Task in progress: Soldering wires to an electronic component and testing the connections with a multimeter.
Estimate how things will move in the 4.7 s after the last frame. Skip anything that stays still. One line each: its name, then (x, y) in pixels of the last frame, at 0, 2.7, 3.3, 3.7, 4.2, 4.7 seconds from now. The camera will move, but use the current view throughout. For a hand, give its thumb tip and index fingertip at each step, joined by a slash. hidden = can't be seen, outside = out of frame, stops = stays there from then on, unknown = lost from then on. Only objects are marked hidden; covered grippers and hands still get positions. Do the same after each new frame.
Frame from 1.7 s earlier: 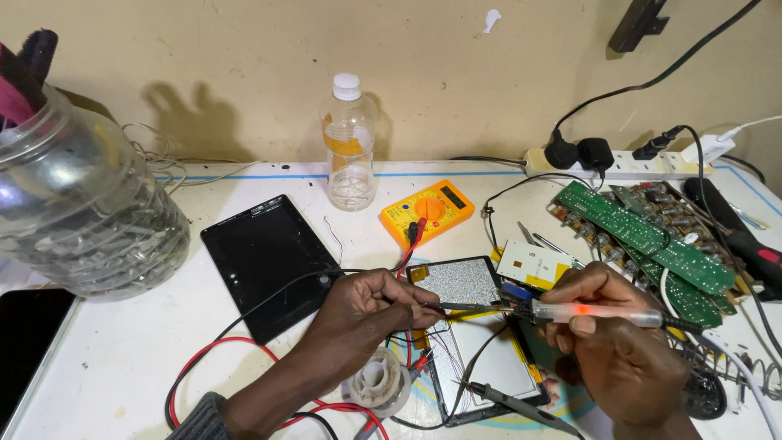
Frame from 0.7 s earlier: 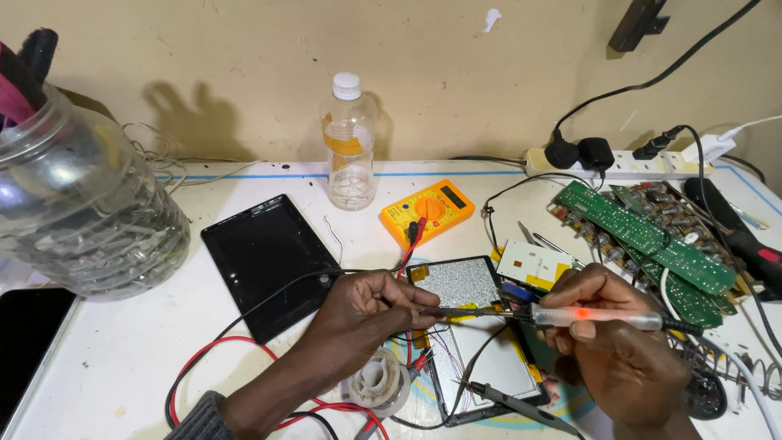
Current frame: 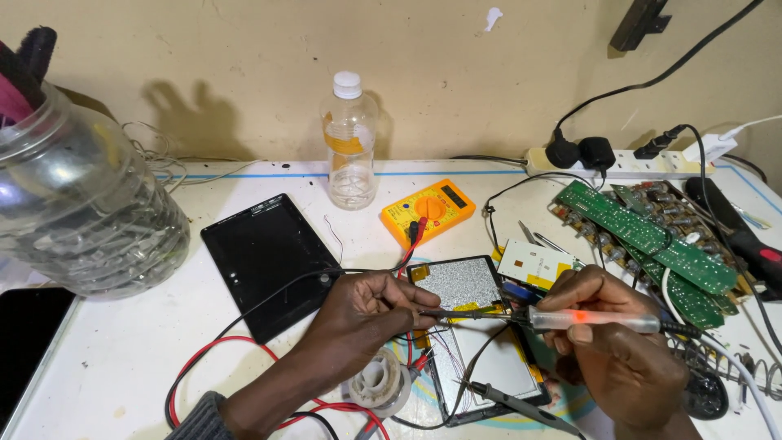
soldering iron with clear handle: (573, 319) outside stops
black multimeter probe: (513, 403) (513, 403) (513, 403) (522, 412) outside outside
left hand: (422, 318)/(408, 323) (418, 319)/(407, 327) (416, 315)/(405, 325) (419, 309)/(412, 313) (420, 300)/(420, 298) (429, 321)/(434, 282)
right hand: (590, 330)/(552, 313) (590, 412)/(616, 430) (473, 320)/(465, 318) (489, 335)/(480, 334) (489, 330)/(479, 311) (516, 318)/(492, 298)

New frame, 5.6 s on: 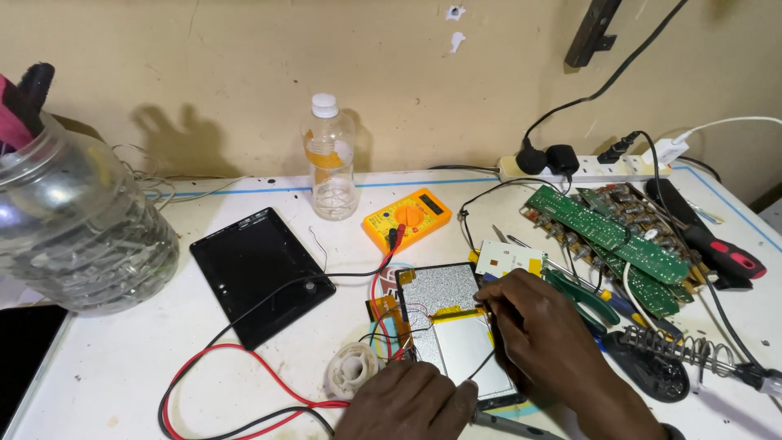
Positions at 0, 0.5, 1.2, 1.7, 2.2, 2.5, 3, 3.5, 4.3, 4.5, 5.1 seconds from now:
opened tablet with battery and wires: (455, 334) (457, 332) (457, 334) (446, 334) (429, 331) (424, 329) (422, 330) (423, 332) (424, 333) (437, 334) (435, 336)
left hand: (468, 388)/(466, 387) (473, 408)/(477, 394) (468, 411)/(438, 430) (451, 399)/(438, 404) (457, 405)/(435, 382) (454, 402)/(433, 383) (460, 402)/(436, 375) (459, 401)/(434, 379) (461, 397)/(433, 381) stops
right hand: (500, 306)/(482, 298) (499, 310)/(487, 309) (499, 314)/(490, 305) (452, 327)/(433, 311) (428, 321)/(432, 320) (419, 316)/(430, 320) (421, 293)/(431, 311) (419, 294)/(429, 310) (423, 307)/(428, 315) (438, 326)/(443, 325) (438, 331)/(435, 322)

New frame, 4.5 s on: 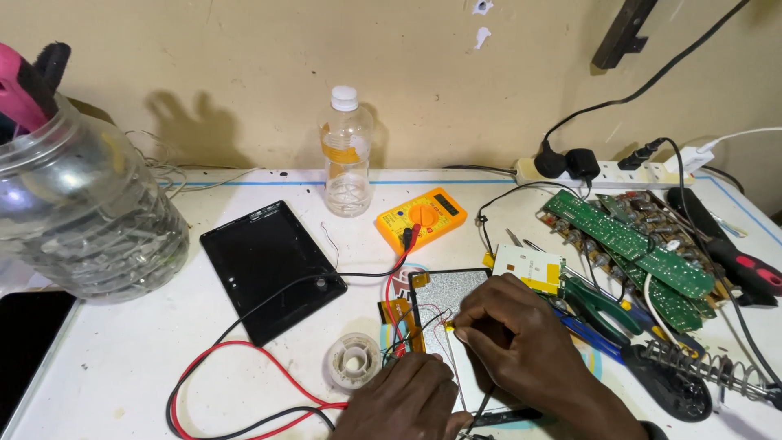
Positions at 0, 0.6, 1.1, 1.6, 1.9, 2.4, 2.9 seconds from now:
opened tablet with battery and wires: (452, 340) (451, 341) (456, 342) (457, 331) (458, 326) stops
roll of clear tape: (353, 362) (353, 362) (353, 362) (350, 358) (345, 352) (337, 351) (327, 351)
left hand: (475, 404)/(443, 389) (473, 402)/(443, 392) (474, 403)/(446, 389) (465, 391)/(440, 380) (458, 386)/(439, 376) (397, 361)/(437, 366) (422, 413)/(412, 392)
right hand: (453, 331)/(458, 330) (454, 336)/(450, 327) (456, 330)/(447, 323) (474, 318)/(454, 301) (513, 328)/(486, 311) (474, 341)/(454, 342) (454, 396)/(456, 396)

